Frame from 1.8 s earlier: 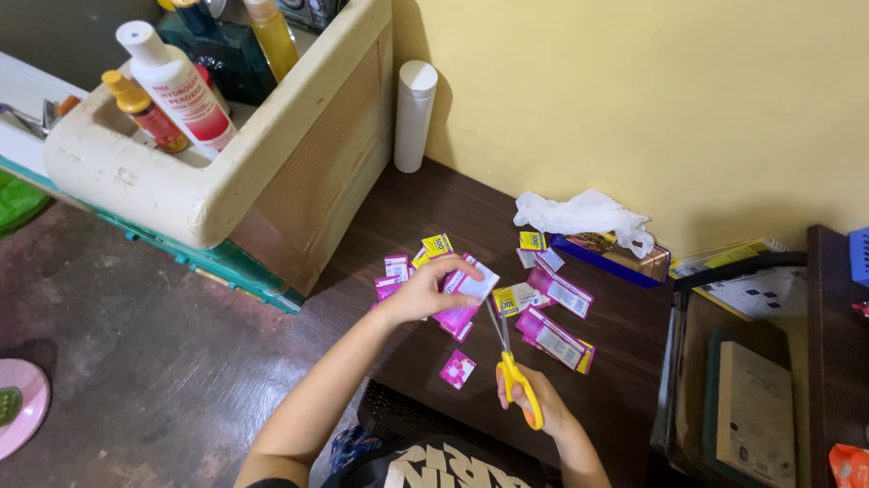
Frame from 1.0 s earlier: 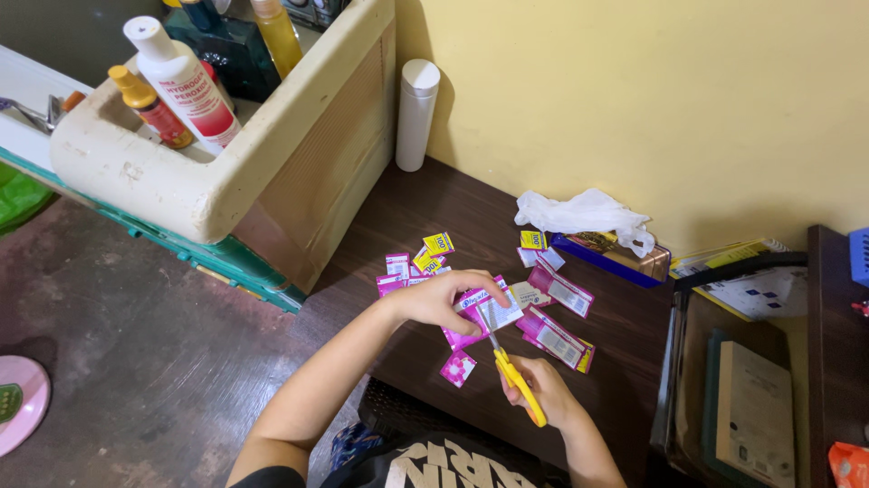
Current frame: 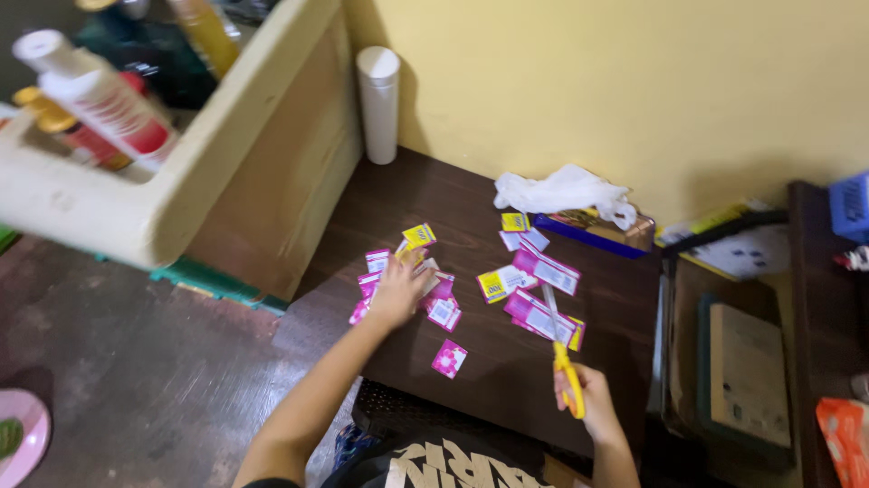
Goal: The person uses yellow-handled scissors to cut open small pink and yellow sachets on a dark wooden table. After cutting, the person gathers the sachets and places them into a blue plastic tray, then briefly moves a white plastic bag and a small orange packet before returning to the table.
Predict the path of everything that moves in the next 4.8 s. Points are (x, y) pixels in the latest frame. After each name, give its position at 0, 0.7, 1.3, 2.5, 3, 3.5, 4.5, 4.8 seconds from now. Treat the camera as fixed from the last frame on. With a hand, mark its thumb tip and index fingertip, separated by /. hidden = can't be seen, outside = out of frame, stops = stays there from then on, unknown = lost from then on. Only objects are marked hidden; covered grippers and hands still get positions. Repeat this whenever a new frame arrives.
yellow-handled scissors: (561, 352) (609, 385) (530, 350) (506, 333) (506, 334) (494, 346) (495, 341) (491, 339)
pink and white sachet: (539, 317) (565, 322) (503, 296) (463, 292) (438, 295) (445, 303) (447, 313) (448, 314)
left hand: (415, 297)/(427, 270) (548, 326)/(558, 299) (491, 291)/(497, 283) (463, 284)/(467, 277) (452, 278)/(455, 264) (453, 315)/(475, 272) (455, 323)/(485, 284) (453, 323)/(483, 283)
right hand: (556, 372)/(553, 380) (600, 399)/(585, 405) (518, 375)/(517, 362) (511, 362)/(506, 363) (499, 359)/(500, 358) (489, 379)/(499, 370) (504, 376)/(501, 371) (496, 371)/(500, 375)

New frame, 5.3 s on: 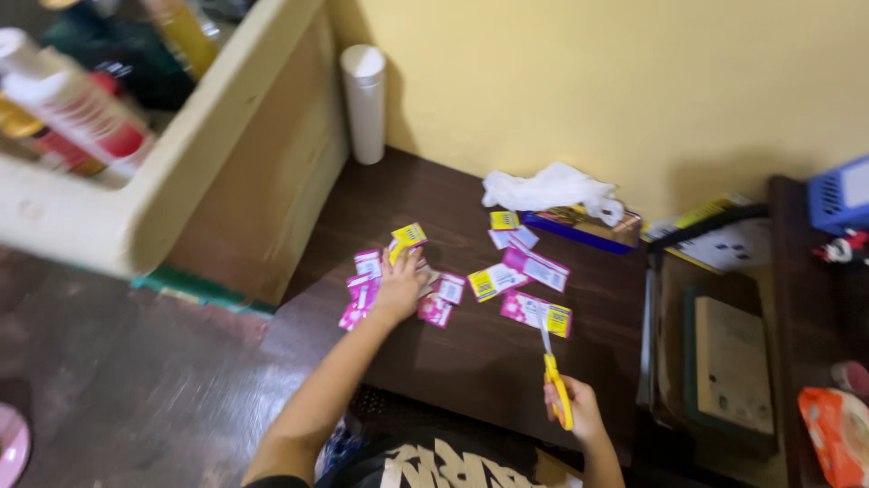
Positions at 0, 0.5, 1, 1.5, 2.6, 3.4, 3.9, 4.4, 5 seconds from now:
yellow-handled scissors: (551, 366) (582, 392) (542, 358) (501, 343) (506, 339) (510, 357) (493, 352) (491, 346) (523, 363)
pink floral sachet with yellow label: (536, 313) (549, 315) (481, 262) (463, 298) (469, 303) (451, 294) (461, 317) (461, 316) (439, 284)
left hand: (416, 298)/(430, 275) (533, 327)/(537, 301) (472, 275)/(465, 269) (467, 304)/(468, 282) (474, 313)/(471, 291) (455, 308)/(468, 269) (453, 323)/(486, 294) (456, 323)/(488, 295) (433, 301)/(450, 275)
right hand: (547, 385)/(544, 391) (572, 411)/(569, 421) (533, 374)/(530, 376) (500, 373)/(496, 364) (506, 369)/(508, 369) (516, 388)/(506, 379) (489, 390)/(496, 378) (501, 382)/(500, 376) (521, 386)/(523, 391)

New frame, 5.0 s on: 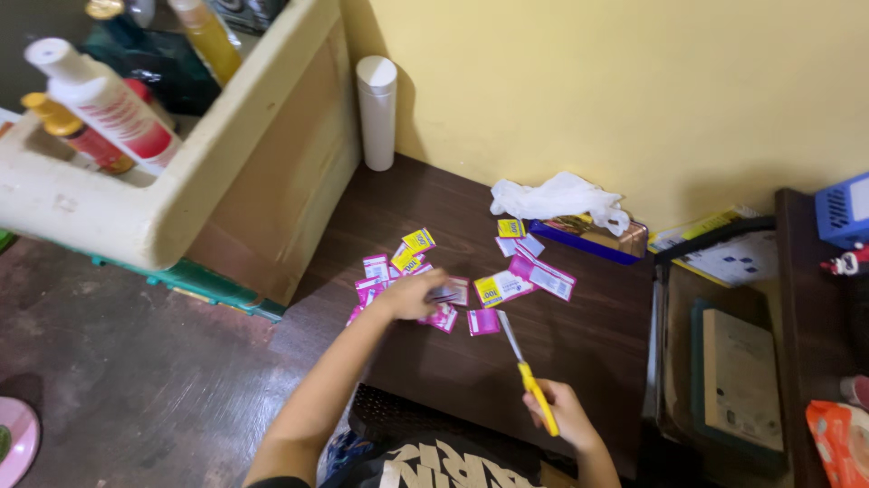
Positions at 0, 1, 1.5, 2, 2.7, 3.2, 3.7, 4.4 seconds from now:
yellow-handled scissors: (525, 373) (578, 403) (519, 347) (515, 343) (513, 341) (512, 364) (505, 360) (499, 355)
pink and white sachet: (542, 275) (560, 295) (503, 298) (490, 305) (470, 313) (472, 301) (477, 320) (476, 323)
left hand: (436, 310)/(453, 284) (546, 291)/(541, 287) (492, 287)/(492, 291) (484, 291)/(487, 294) (480, 292)/(481, 292) (470, 315)/(483, 279) (468, 335)/(499, 302) (465, 339)/(497, 306)
right hand: (524, 396)/(525, 401) (566, 418)/(568, 421) (513, 381)/(521, 375) (510, 375)/(516, 372) (515, 369)/(513, 373) (524, 395)/(509, 391) (501, 399)/(514, 389) (498, 386)/(507, 391)

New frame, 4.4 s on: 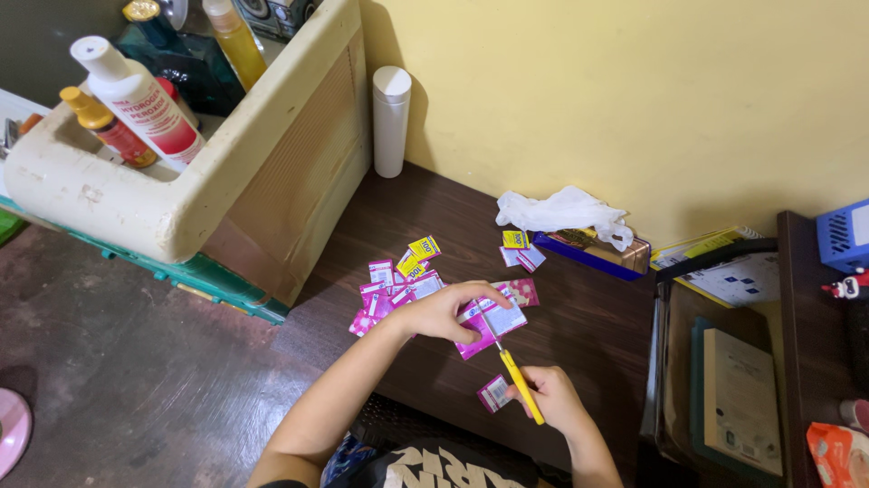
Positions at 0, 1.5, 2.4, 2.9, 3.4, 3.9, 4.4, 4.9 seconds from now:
yellow-handled scissors: (506, 359) (544, 375) (573, 394) (536, 375) (537, 368) (533, 363) (533, 361) (529, 356)
pink and white sachet: (490, 321) (502, 301) hidden hidden hidden hidden hidden hidden
pink floral sachet with yellow label: (517, 293) (517, 293) (525, 302) (514, 312) (517, 318) (509, 315) (493, 328) (491, 326)
left hand: (475, 339)/(509, 309) (485, 322)/(516, 282) (511, 308)/(511, 301) (511, 315)/(515, 295) (509, 328)/(522, 295) (506, 327)/(510, 272) (506, 334)/(512, 279) (503, 333)/(509, 279)
right hand: (504, 389)/(513, 395) (541, 396)/(542, 404) (563, 408)/(560, 423) (534, 405)/(526, 395) (529, 397)/(530, 393) (534, 392)/(534, 393) (525, 387)/(532, 393) (524, 382)/(527, 389)

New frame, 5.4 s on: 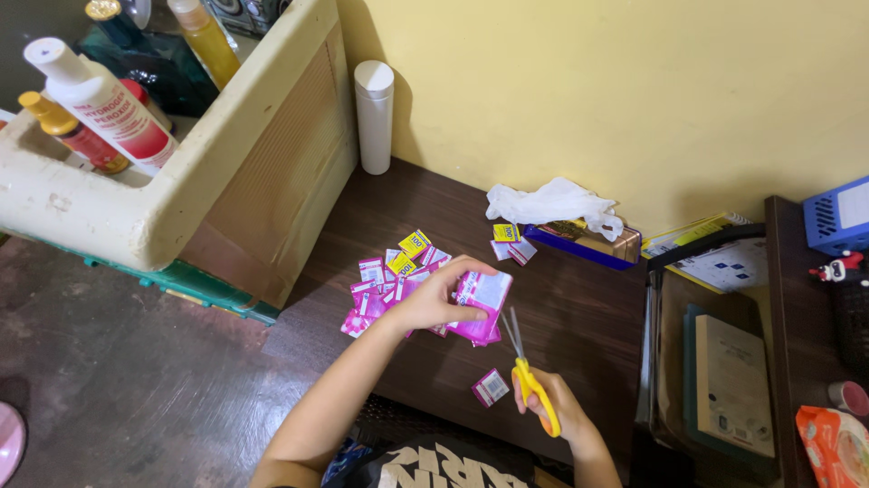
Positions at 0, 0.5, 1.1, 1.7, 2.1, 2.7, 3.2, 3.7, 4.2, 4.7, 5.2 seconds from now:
yellow-handled scissors: (524, 370) (513, 370) (511, 368) (512, 362) (630, 387) outside outside hidden hidden hidden hidden
white plastic bag: (553, 203) (553, 203) (553, 203) (553, 203) (553, 203) (525, 213) (571, 205) (532, 242) (442, 192) (428, 207) (428, 207)
pink floral sachet with yellow label: (479, 306) (480, 327) (479, 328) (487, 331) hidden hidden hidden hidden hidden hidden hidden
small stack of yellow and white sachet pieces: (511, 243) (511, 243) (511, 243) (511, 243) (511, 243) (511, 243) (511, 243) (512, 243) (515, 244) (485, 276) (485, 276)
bunch of gold and orange packets: hidden hidden hidden hidden (584, 219) (584, 219) (584, 219) (584, 219) (584, 219) (584, 219) (566, 214)
left hand: (481, 317)/(493, 277) (475, 341)/(509, 307) (474, 345)/(508, 311) (479, 346)/(509, 317) (490, 280)/(509, 266) (521, 215)/(522, 212) (546, 207)/(532, 197) (486, 237)/(478, 204) (420, 210)/(426, 193) (514, 238)/(515, 212) (552, 240)/(528, 204)
right hand: (536, 398)/(518, 395) (514, 405)/(524, 400) (511, 401)/(523, 402) (515, 388)/(518, 393) (650, 426)/(658, 412) outside outside (530, 279)/(575, 239) (494, 254)/(504, 233) (520, 275)/(530, 264) (587, 225)/(574, 221)

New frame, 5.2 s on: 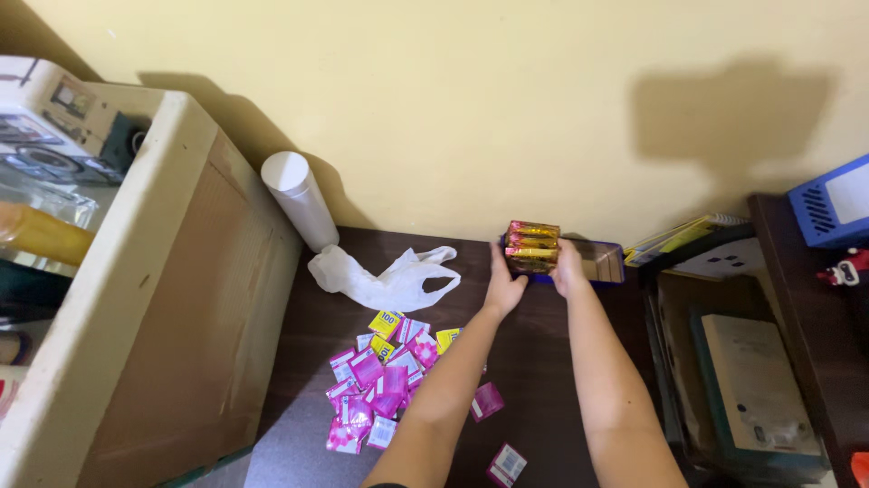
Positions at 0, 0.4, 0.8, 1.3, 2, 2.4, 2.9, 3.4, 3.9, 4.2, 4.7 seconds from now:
small stack of yellow and white sachet pieces: (452, 342) (452, 342) (452, 342) (403, 347) hidden hidden hidden hidden hidden hidden hidden
pile of cut pink and yellow sachet pieces: (384, 380) (384, 380) (384, 380) (376, 384) (380, 384) (371, 393) (368, 403) (392, 378) (390, 379) (383, 399) (382, 401)
bunch of gold and orange packets: (532, 245) (526, 249) (509, 238) stops
blue plastic tray: (562, 262) (557, 260) (540, 251) stops
left hand: (524, 276)/(490, 240) (515, 281)/(491, 247) (393, 364)/(362, 340) (358, 365)/(352, 353) (367, 395)/(349, 391) (360, 375)/(356, 374) (383, 369)/(391, 377) (407, 390)/(385, 370) (385, 375)/(367, 367) (399, 366)/(395, 367) (406, 368)/(416, 345)
right hand: (559, 240)/(544, 238) (551, 241)/(549, 234) (476, 331)/(477, 308) (411, 335)/(408, 322) (385, 370)/(386, 349) (413, 345)/(407, 338) (389, 414)/(385, 388) (424, 347)/(428, 313) (419, 356)/(427, 327) (427, 370)/(424, 346) (435, 373)/(426, 344)

